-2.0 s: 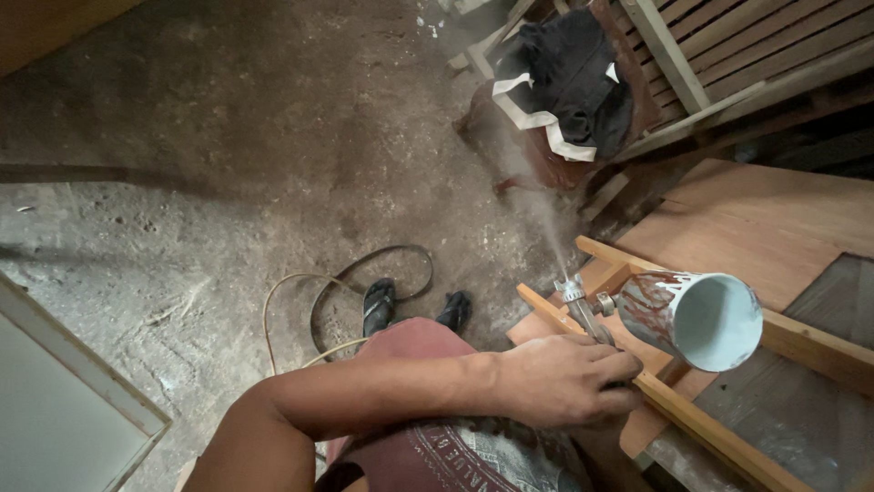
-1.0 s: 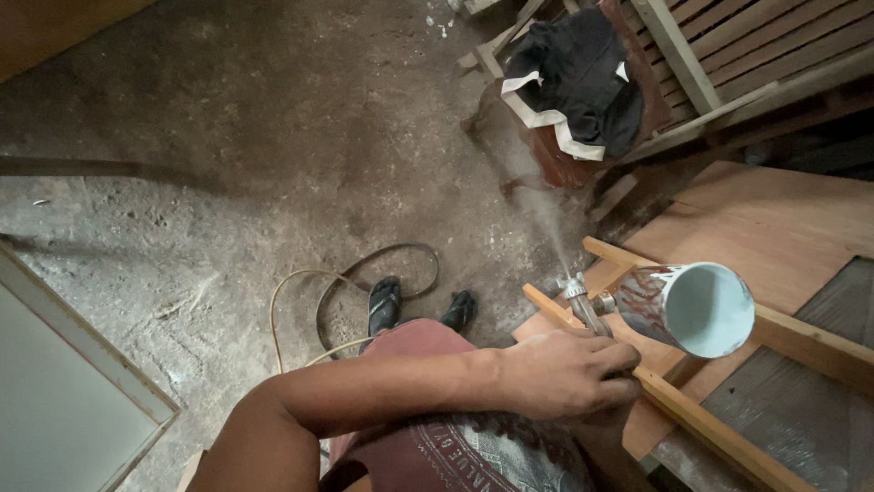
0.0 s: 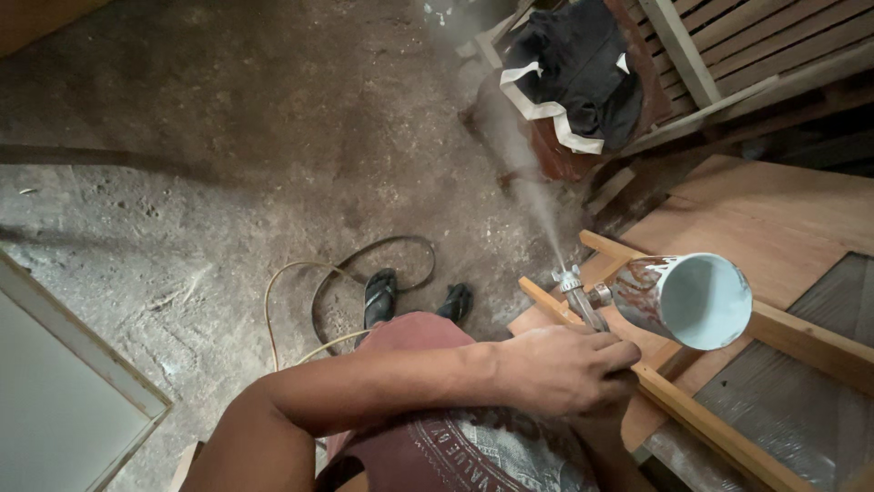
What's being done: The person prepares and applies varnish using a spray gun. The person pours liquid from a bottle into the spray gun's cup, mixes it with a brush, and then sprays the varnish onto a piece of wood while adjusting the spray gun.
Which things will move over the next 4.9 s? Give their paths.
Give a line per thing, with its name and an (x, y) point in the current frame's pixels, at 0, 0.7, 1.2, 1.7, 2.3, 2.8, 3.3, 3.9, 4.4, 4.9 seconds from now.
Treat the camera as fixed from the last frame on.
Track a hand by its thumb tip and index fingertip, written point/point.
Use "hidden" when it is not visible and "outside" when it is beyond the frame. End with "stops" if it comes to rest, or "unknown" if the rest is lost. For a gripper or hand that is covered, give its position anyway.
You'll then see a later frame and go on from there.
metal spray gun with paint cup: (636, 297) (634, 299) (634, 300) (630, 298) (627, 298) (649, 299) (614, 246) (474, 43) outside outside
left hand: (598, 403)/(620, 385) (599, 405)/(617, 390) (597, 406)/(616, 390) (602, 403)/(618, 383) (601, 401)/(616, 383) (588, 391)/(618, 368) (544, 328)/(550, 287) (451, 111)/(430, 116) outside outside
right hand: (585, 359)/(599, 356) (576, 377)/(585, 369) (591, 351)/(594, 353) (584, 356)/(587, 357) (579, 361)/(584, 358) (581, 348)/(587, 336) (558, 311)/(564, 275) (499, 170)/(508, 136) outside outside

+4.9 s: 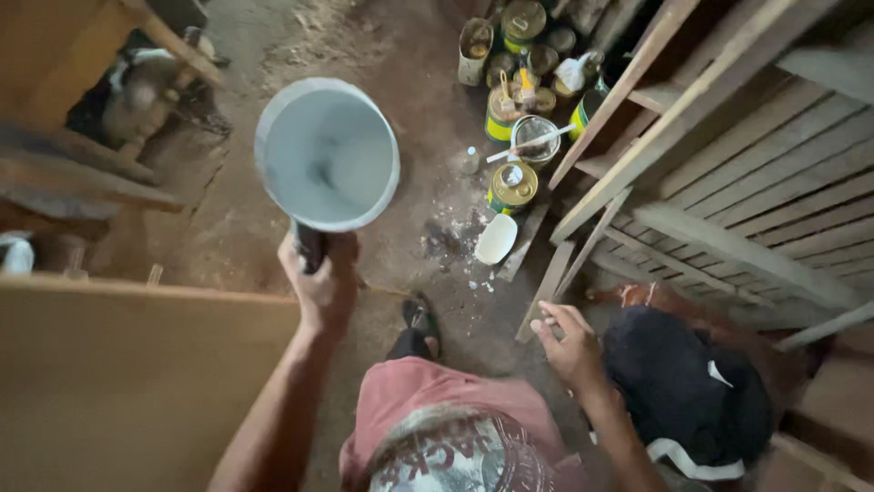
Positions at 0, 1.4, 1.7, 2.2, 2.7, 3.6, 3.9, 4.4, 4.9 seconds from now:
metal spray gun with paint cup: (321, 184) (388, 24) (391, 32) (396, 59) (384, 101) (383, 138) (380, 133) (432, 137) (427, 135)
thin paintbrush with orange and black handle: hidden (494, 44) (487, 45) (401, 57) (380, 114) (361, 136) (358, 104) (416, 108) (405, 109)
left hand: (343, 227)/(345, 245) (379, 27)/(381, 25) (373, 35)/(372, 32) (368, 53)/(371, 50) (372, 87)/(371, 87) (370, 122)/(364, 116) (361, 116)/(364, 114) (414, 127)/(417, 126) (415, 122)/(423, 121)
right hand: (537, 330)/(542, 309) (482, 52)/(491, 53) (483, 46)/(485, 53) (389, 54)/(393, 62) (370, 113)/(374, 121) (345, 133)/(351, 141) (354, 108)/(358, 108) (408, 113)/(412, 113) (409, 107)/(411, 112)

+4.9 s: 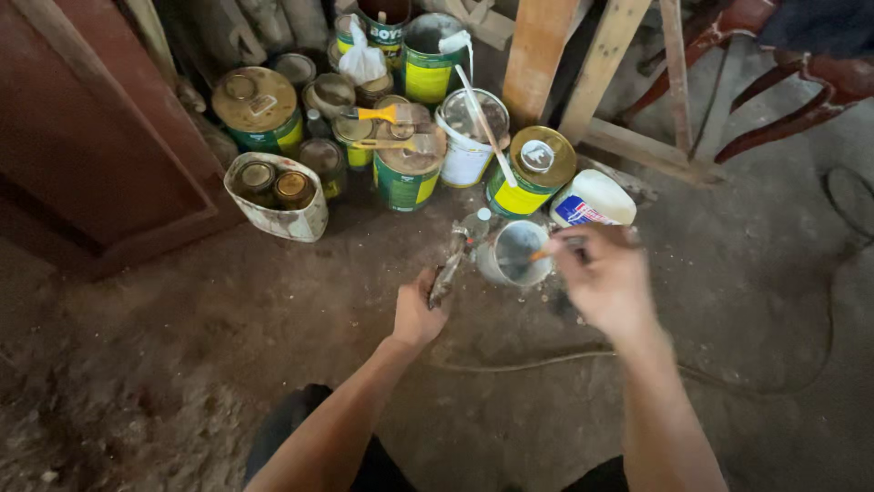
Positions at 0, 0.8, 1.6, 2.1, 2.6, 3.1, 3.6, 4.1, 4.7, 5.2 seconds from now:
metal spray gun with paint cup: (486, 260) (487, 270) (482, 281) (403, 219) (268, 332) (222, 352) (223, 367) (238, 370) (189, 388) (237, 388)
thin paintbrush with orange and black handle: (541, 254) (542, 280) (535, 273) (459, 226) (249, 308) (197, 328) (196, 332) (220, 323) (180, 363) (230, 359)
left hand: (446, 289)/(443, 273) (441, 296)/(441, 277) (438, 307)/(433, 298) (366, 280)/(353, 255) (258, 382)/(257, 380) (204, 410)/(199, 422) (204, 424)/(201, 435) (212, 424)/(210, 441) (181, 448)/(176, 469) (214, 442)/(210, 457)
right hand: (545, 241)/(559, 234) (541, 274)/(550, 272) (534, 284)/(536, 277) (465, 228)/(468, 221) (239, 311)/(246, 303) (181, 336)/(186, 325) (180, 333)/(187, 324) (201, 327)/(216, 318) (164, 355)/(167, 344) (217, 369)/(231, 362)

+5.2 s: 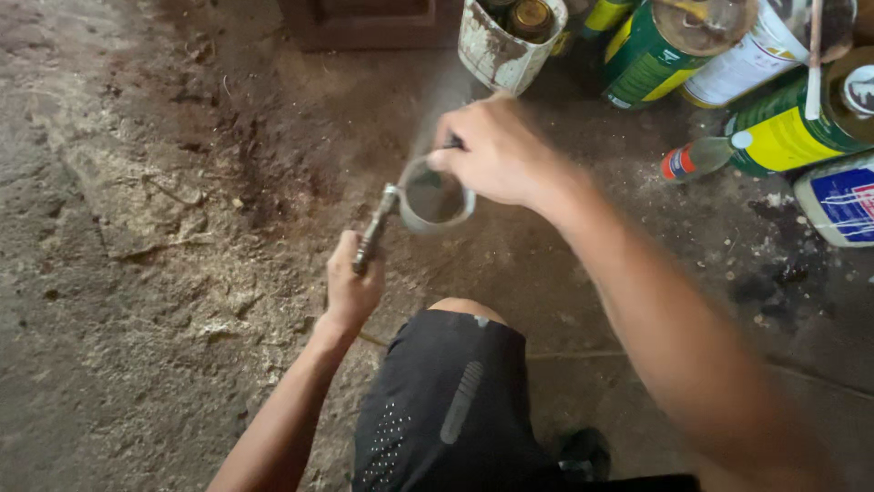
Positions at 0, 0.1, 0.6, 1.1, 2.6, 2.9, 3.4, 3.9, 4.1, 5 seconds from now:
metal spray gun with paint cup: (411, 205) (421, 214) (450, 229) (465, 233) (472, 213) (465, 209) (455, 205) (440, 188) (419, 165) (589, 137)
thin paintbrush with orange and black handle: (447, 163) (452, 167) (489, 204) (504, 214) (498, 202) (492, 202) (498, 183) (496, 158) (468, 126) (640, 38)
left hand: (377, 243)/(369, 253) (382, 247)/(374, 253) (405, 256)/(396, 246) (421, 255)/(411, 241) (427, 243)/(418, 232) (423, 243)/(413, 236) (410, 244)/(405, 233) (402, 227)/(395, 227) (388, 217)/(383, 207) (512, 252)/(513, 217)
right hand: (434, 166)/(444, 167) (443, 165)/(451, 159) (480, 211)/(487, 204) (497, 217)/(502, 209) (515, 200)/(514, 190) (491, 207)/(493, 199) (493, 186)/(498, 188) (466, 169)/(515, 83) (475, 164)/(460, 124) (549, 201)/(543, 192)

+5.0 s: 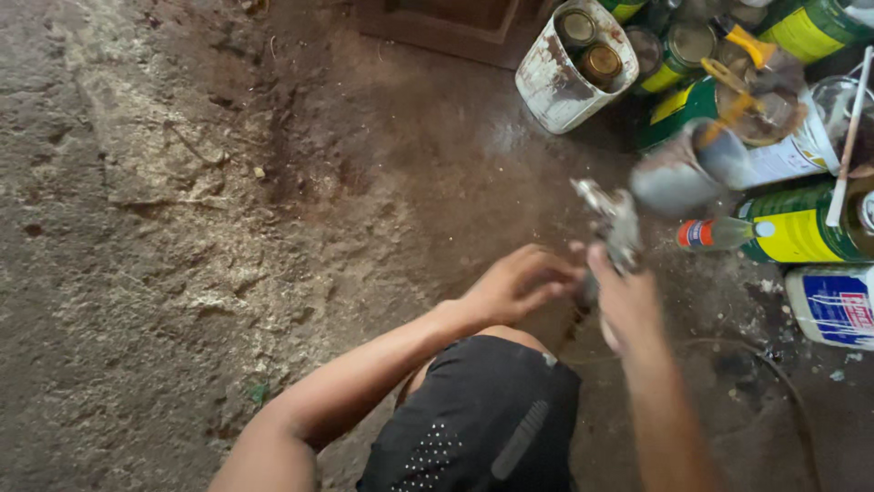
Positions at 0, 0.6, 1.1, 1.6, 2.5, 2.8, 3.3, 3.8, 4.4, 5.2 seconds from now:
metal spray gun with paint cup: (650, 198) (629, 233) (626, 254) (644, 249) (645, 256) (672, 266) (658, 239) (676, 276) (685, 272) (684, 268)
thin paintbrush with orange and black handle: (728, 120) (644, 175) (641, 189) (661, 198) (672, 211) (667, 246) (671, 238) (813, 320) (858, 322) (828, 312)
left hand: (553, 292)/(560, 258) (464, 271)/(468, 263) (580, 312)/(598, 286) (638, 365)/(633, 358) (643, 355)/(659, 343) (672, 336)/(641, 305) (677, 280)/(631, 243) (667, 312)/(634, 258) (664, 289)/(643, 232) (655, 283)/(647, 227)
right hand: (596, 250)/(588, 239) (603, 290)/(592, 297) (594, 326)/(596, 327) (620, 344)/(621, 324) (619, 342)/(622, 322) (608, 329)/(614, 305) (617, 322)/(637, 278) (782, 319)/(818, 303) (837, 326)/(855, 310) (803, 313)/(819, 300)

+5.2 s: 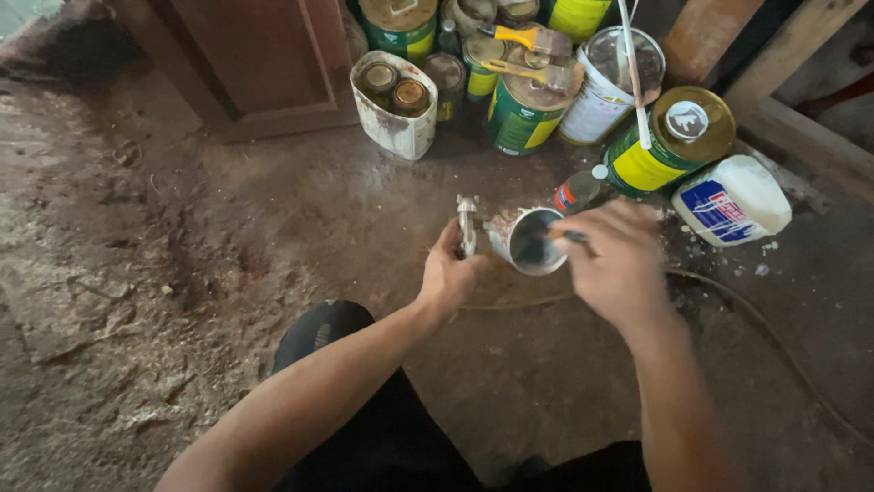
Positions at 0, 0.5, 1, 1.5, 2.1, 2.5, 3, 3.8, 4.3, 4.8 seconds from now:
metal spray gun with paint cup: (501, 236) (498, 226) (503, 228) (519, 235) (512, 228) (511, 221) (409, 164) (267, 254) stops
thin paintbrush with orange and black handle: (557, 235) (547, 240) (550, 248) (576, 242) (560, 253) (576, 208) (426, 137) (251, 204) (244, 224) (252, 217)
left hand: (479, 258)/(464, 214) (484, 255)/(469, 217) (490, 254)/(471, 212) (498, 257)/(476, 213) (489, 248)/(466, 206) (497, 253)/(473, 223) (379, 228)/(370, 194) (246, 295)/(245, 305) (252, 298)/(246, 315) (249, 300)/(252, 308)
right hand: (545, 243)/(543, 229) (550, 246)/(549, 231) (560, 251)/(556, 236) (583, 236)/(590, 228) (568, 251)/(569, 242) (568, 213)/(573, 202) (425, 151)/(427, 139) (239, 212)/(250, 208) (236, 226)/(240, 218) (247, 215)/(248, 205)

